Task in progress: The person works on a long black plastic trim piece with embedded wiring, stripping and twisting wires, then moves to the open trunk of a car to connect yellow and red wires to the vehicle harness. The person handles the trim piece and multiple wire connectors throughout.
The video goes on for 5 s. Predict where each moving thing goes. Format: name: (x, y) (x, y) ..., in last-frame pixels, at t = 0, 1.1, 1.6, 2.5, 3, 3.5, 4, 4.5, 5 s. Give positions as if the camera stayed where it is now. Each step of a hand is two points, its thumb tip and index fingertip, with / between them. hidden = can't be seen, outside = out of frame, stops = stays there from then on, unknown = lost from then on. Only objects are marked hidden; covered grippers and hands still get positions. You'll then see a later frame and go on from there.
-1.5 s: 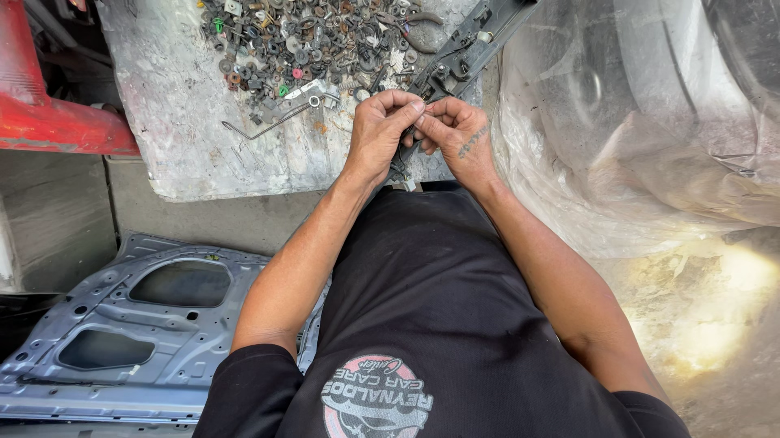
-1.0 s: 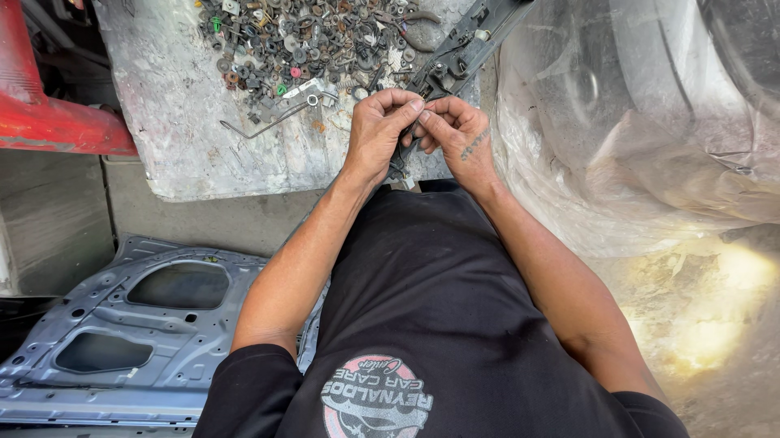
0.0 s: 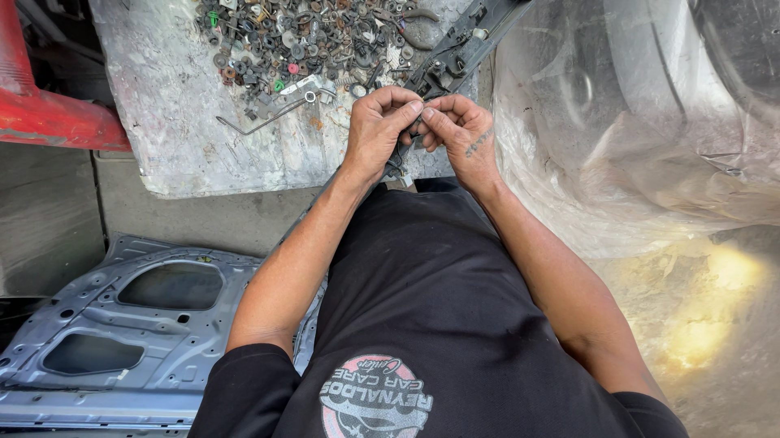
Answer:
left hand: (414, 103)/(418, 105) (424, 136)/(426, 134) (443, 159)/(443, 160) (425, 171)/(425, 172) (419, 189)/(421, 188) (429, 217)/(432, 216) (446, 236)/(449, 235) (440, 244)/(443, 242) (439, 251)/(442, 251)
right hand: (427, 111)/(424, 108) (450, 141)/(446, 141) (464, 161)/(465, 158) (444, 181)/(441, 177) (433, 196)/(430, 191) (444, 221)/(441, 216) (458, 241)/(456, 236) (450, 247)/(448, 243) (446, 253)/(445, 248)

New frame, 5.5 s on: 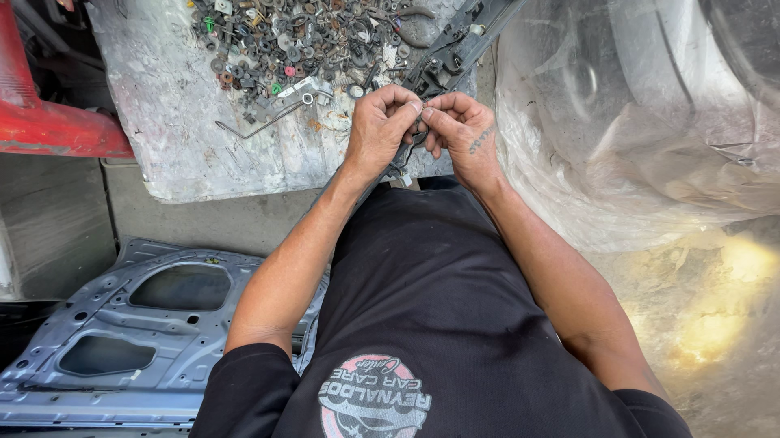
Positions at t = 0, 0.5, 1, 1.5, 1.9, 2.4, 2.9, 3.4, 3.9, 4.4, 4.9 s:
left hand: (417, 107)/(421, 112) (415, 64)/(419, 72) (406, 64)/(410, 72) (403, 97)/(404, 106) (407, 112)/(410, 120) (403, 89)/(405, 97) (415, 67)/(415, 76) (409, 51)/(411, 61) (422, 50)/(424, 60) (455, 38)/(456, 47) (461, 48)/(463, 58)
right hand: (431, 114)/(428, 112) (433, 75)/(441, 63) (418, 79)/(416, 68) (412, 108)/(414, 101) (417, 123)/(415, 115) (418, 90)/(410, 90) (425, 72)/(424, 72) (420, 56)/(415, 52) (435, 59)/(431, 52) (465, 47)/(466, 37) (472, 53)/(474, 48)

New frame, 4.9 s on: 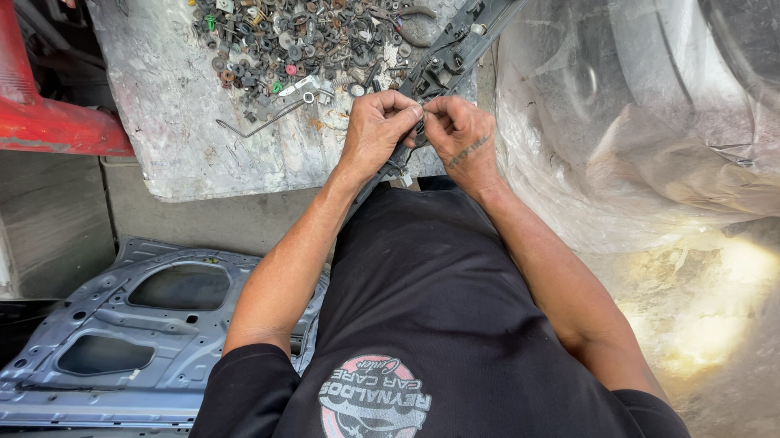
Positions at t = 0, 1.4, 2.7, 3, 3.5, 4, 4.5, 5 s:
long black plastic trim piece with wiring: (424, 80) (424, 80) (424, 80) (424, 80) (424, 80) (424, 80) (424, 78) (429, 103)
left hand: (419, 108)/(422, 115) (420, 107)/(423, 108) (376, 94)/(377, 84) (396, 74)/(397, 62) (374, 99)/(369, 90) (370, 185)/(348, 147) (363, 183)/(352, 149) (366, 202)/(363, 163)
right hand: (428, 114)/(430, 109) (433, 112)/(432, 105) (407, 157)/(403, 142) (405, 155)/(413, 133) (408, 131)/(395, 126) (414, 116)/(404, 117) (417, 127)/(411, 133) (429, 140)/(427, 136)

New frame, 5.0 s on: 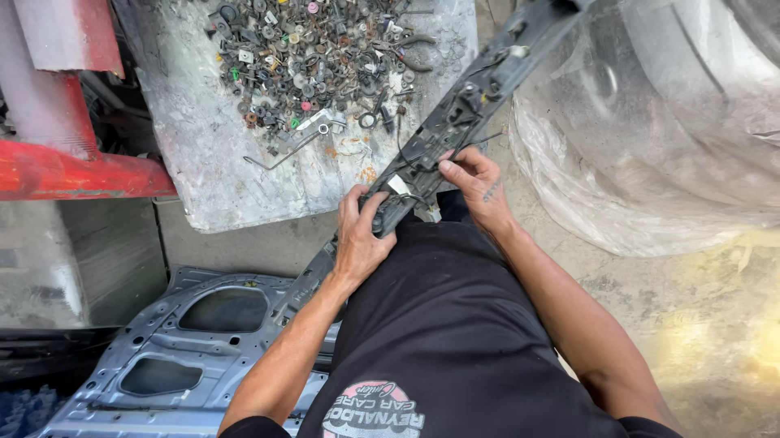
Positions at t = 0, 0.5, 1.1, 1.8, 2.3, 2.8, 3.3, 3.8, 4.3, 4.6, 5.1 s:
long black plastic trim piece with wiring: (440, 131) (602, 123) outside outside outside outside outside outside outside outside outside
left hand: (388, 231)/(382, 194) (497, 222)/(510, 177) (663, 264)/(681, 214) outside outside outside outside outside outside outside outside
right hand: (445, 166)/(443, 161) (584, 160)/(591, 150) outside outside outside outside outside outside outside outside outside

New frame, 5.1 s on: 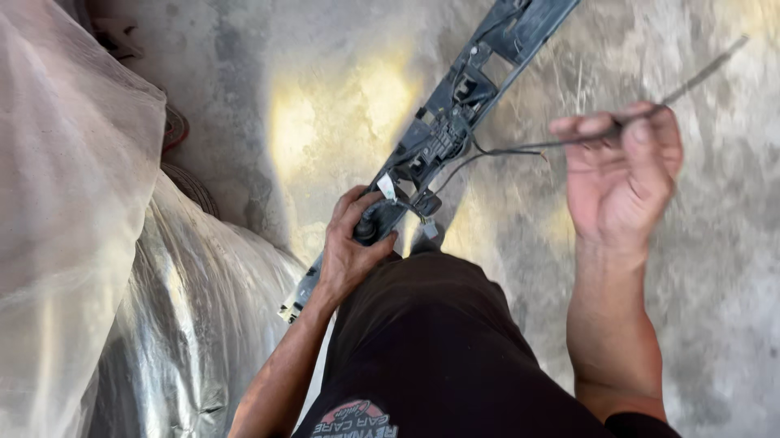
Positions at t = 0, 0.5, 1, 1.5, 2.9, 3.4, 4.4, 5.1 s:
long black plastic trim piece with wiring: (441, 131) outside outside outside outside outside outside outside
short loose black wire: (658, 107) outside outside outside hidden hidden hidden hidden
left hand: (392, 238)/(379, 195) (376, 35)/outside outside outside outside outside outside outside
right hand: (640, 129)/(629, 126) outside outside outside outside outside outside outside

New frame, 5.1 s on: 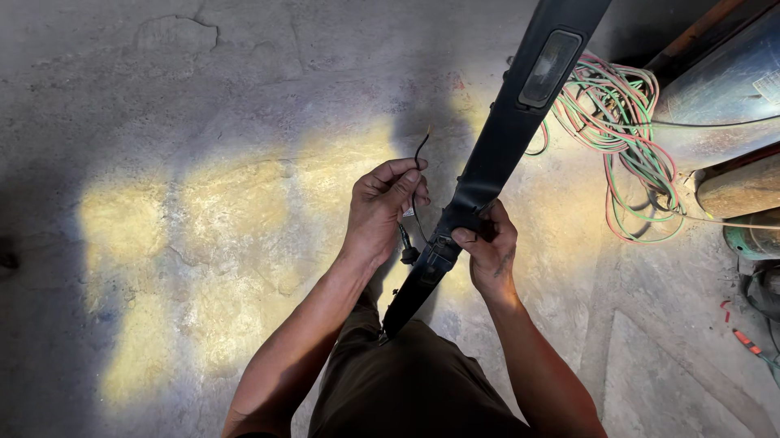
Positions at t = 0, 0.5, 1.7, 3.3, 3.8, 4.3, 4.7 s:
long black plastic trim piece with wiring: (478, 189) (481, 37) outside outside outside outside outside
left hand: (414, 175)/(425, 167) (380, 1)/(391, 18) outside outside unknown
right hand: (455, 231)/(464, 205) (449, 80)/(470, 58) outside outside outside outside outside

